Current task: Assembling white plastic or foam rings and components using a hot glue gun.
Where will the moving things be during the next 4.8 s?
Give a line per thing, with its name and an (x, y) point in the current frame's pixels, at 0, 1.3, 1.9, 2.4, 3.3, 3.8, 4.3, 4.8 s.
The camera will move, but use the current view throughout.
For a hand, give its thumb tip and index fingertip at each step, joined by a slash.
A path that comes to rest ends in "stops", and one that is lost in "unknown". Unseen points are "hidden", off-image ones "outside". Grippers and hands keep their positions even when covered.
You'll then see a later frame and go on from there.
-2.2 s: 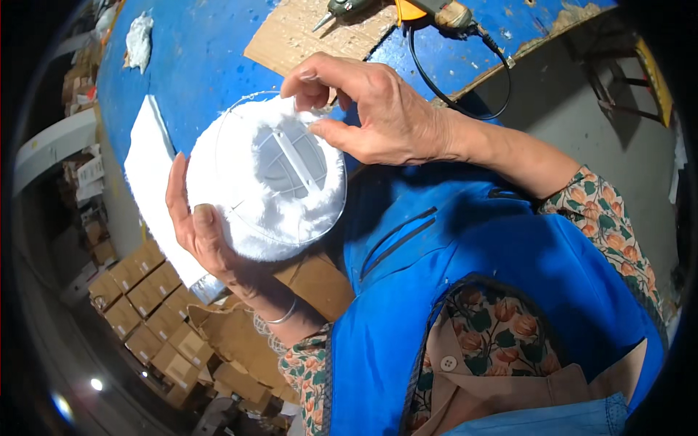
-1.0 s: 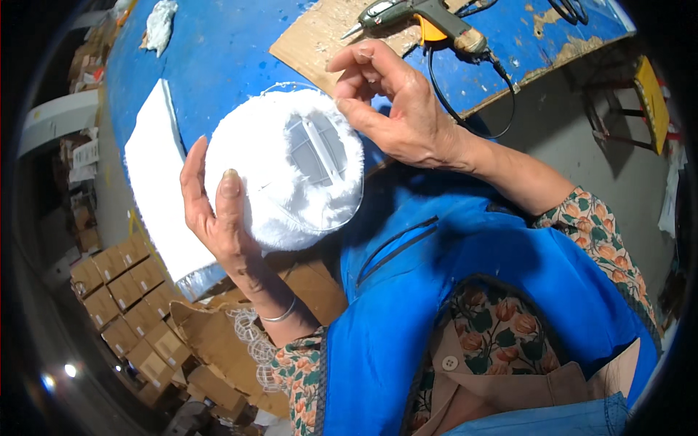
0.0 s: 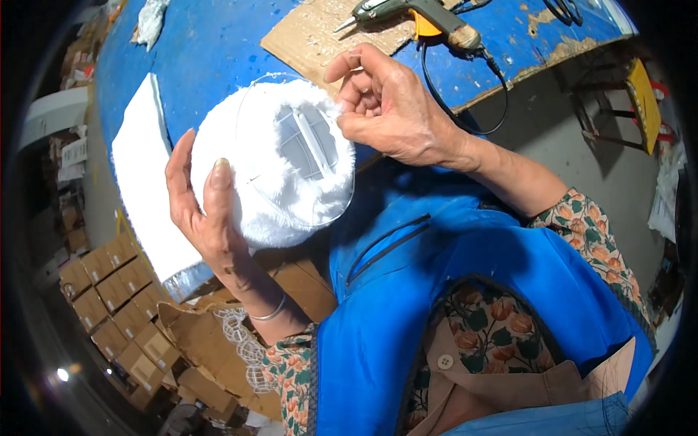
dark green hot glue gun: (418, 10) (418, 10) (418, 10) (412, 4) (448, 98) (422, 100) (424, 104) (427, 115)
right hand: (341, 121)/(331, 85) (358, 133)/(332, 88) (363, 135)/(343, 90) (439, 27)/(461, 9) (439, 141)/(435, 107) (410, 150)/(428, 121) (412, 152)/(425, 124) (418, 162)/(435, 135)

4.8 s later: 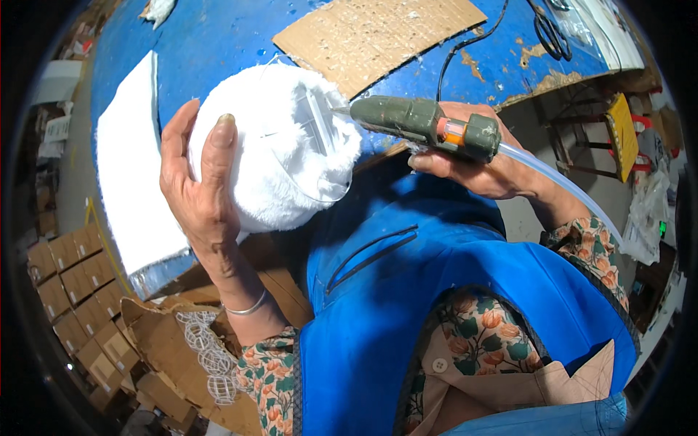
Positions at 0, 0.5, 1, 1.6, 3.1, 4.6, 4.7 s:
white fur-covered wire frame: (275, 147) (277, 149) (276, 154) (285, 159) (277, 143) stops
dark green hot glue gun: (425, 123) (435, 138) (437, 156) (447, 167) (411, 26) (425, 21) (425, 21)
left hand: (224, 117)/(195, 103) (226, 129)/(196, 107) (226, 139)/(193, 114) (242, 179)/(186, 134) (210, 119)/(196, 103) (202, 124)/(195, 107) (203, 124)/(195, 106)
right hand: (412, 167)/(429, 144) (424, 180)/(442, 155) (439, 195)/(433, 160) (440, 212)/(439, 173) (445, 38)/(444, 6) (400, 147)/(357, 87) (389, 171)/(358, 91)

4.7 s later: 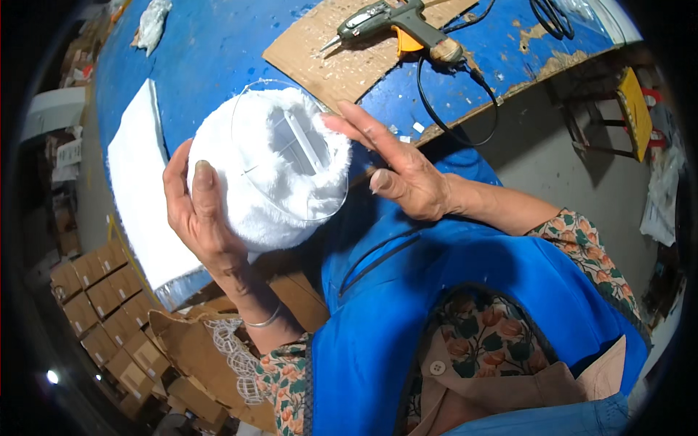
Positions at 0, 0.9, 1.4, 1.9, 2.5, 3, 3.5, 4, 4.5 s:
left hand: (197, 163)/(192, 141) (200, 160)/(191, 138) (201, 187)/(187, 152) (203, 180)/(190, 147) (205, 182)/(188, 148) (195, 183)/(185, 151) (201, 175)/(187, 147) (212, 165)/(192, 133) (220, 153)/(198, 126)
right hand: (376, 186)/(343, 105) (346, 170)/(311, 123) (365, 169)/(340, 162) (339, 159)/(329, 153) (370, 153)/(334, 156) (358, 163)/(326, 159) (362, 174)/(328, 176) (360, 160)/(341, 151) (346, 117)/(333, 116)

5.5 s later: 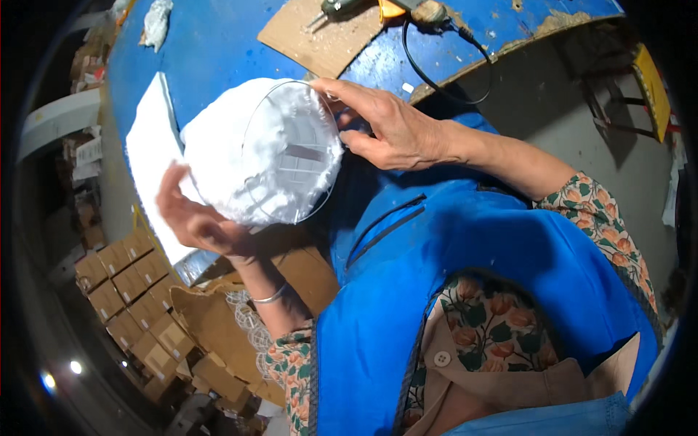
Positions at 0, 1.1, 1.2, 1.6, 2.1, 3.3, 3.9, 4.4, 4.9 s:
white fur-covered wire frame: (262, 152) (273, 153) (271, 157) (271, 157) (266, 138) (259, 135) (262, 140) stops
dark green hot glue gun: (376, 5) (376, 5) (376, 5) (393, 11) (373, 30) (427, 97) (400, 100) (408, 109) (415, 125)
left hand: (198, 242)/(166, 167) (216, 170)/(192, 134) (221, 184)/(191, 142) (232, 188)/(195, 146) (211, 130)/(200, 112) (197, 135)/(198, 113) (198, 147)/(189, 121) (198, 152)/(187, 125) (202, 161)/(183, 131)
right hand: (350, 130)/(317, 89) (359, 115)/(361, 117) (400, 31)/(405, 30) (402, 13)/outside (440, 78)/(411, 33) (427, 147)/(402, 116) (391, 147)/(418, 127) (401, 156)/(415, 136) (414, 173)/(444, 149)

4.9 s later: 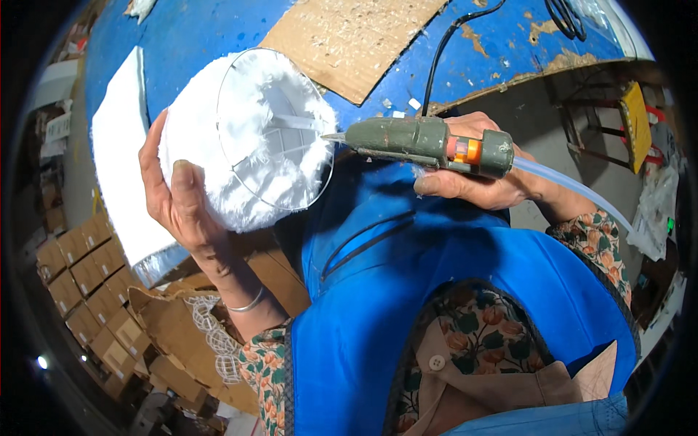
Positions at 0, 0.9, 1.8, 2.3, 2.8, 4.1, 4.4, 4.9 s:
white fur-covered wire frame: (248, 140) (244, 142) (249, 128) (249, 127) (250, 130) (250, 124) (245, 132) (249, 124)
dark green hot glue gun: (426, 143) (423, 124) outside stops
left hand: (174, 155)/(155, 114) (175, 149)/(160, 111) (162, 136)/(161, 97) (176, 125)/(165, 93) (186, 130)/(173, 96) (165, 117)/(172, 94) (163, 133)/(167, 102) (162, 115)/(173, 92)
right hand: (418, 194)/(445, 169) (433, 174)/(411, 142) (336, 104)/(346, 91) (332, 96)/(338, 82) (364, 107)/(331, 97) (335, 134)/(311, 125) (352, 126)/(312, 97) (343, 127)/(308, 108)

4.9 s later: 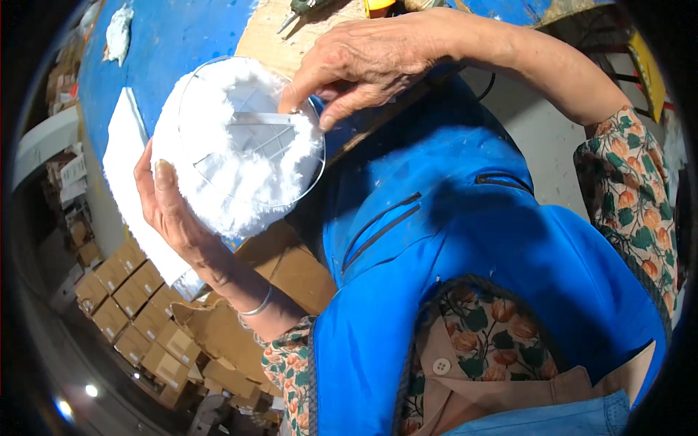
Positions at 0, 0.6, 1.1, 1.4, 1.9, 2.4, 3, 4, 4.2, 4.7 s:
white fur-covered wire frame: (237, 147) (233, 151) (241, 155) (237, 153) (235, 149) (237, 154) (229, 156) (252, 135) (284, 161) (332, 219)
left hand: (153, 163)/(162, 134) (152, 172)/(156, 139) (163, 179)/(157, 144) (155, 176)/(159, 139) (158, 169)/(160, 136) (164, 177)/(160, 146) (172, 174)/(173, 147) (211, 173)/(217, 149) (217, 201)/(238, 166) (254, 222)/(263, 216)
right hand: (331, 126)/(292, 115) (342, 147)/(321, 137) (366, 158)/(304, 153) (348, 185)/(294, 166) (330, 200)/(272, 178) (320, 246)/(276, 203) (278, 195)/(249, 154) (292, 115)/(286, 106) (329, 111)/(309, 111) (407, 205)/(388, 185)

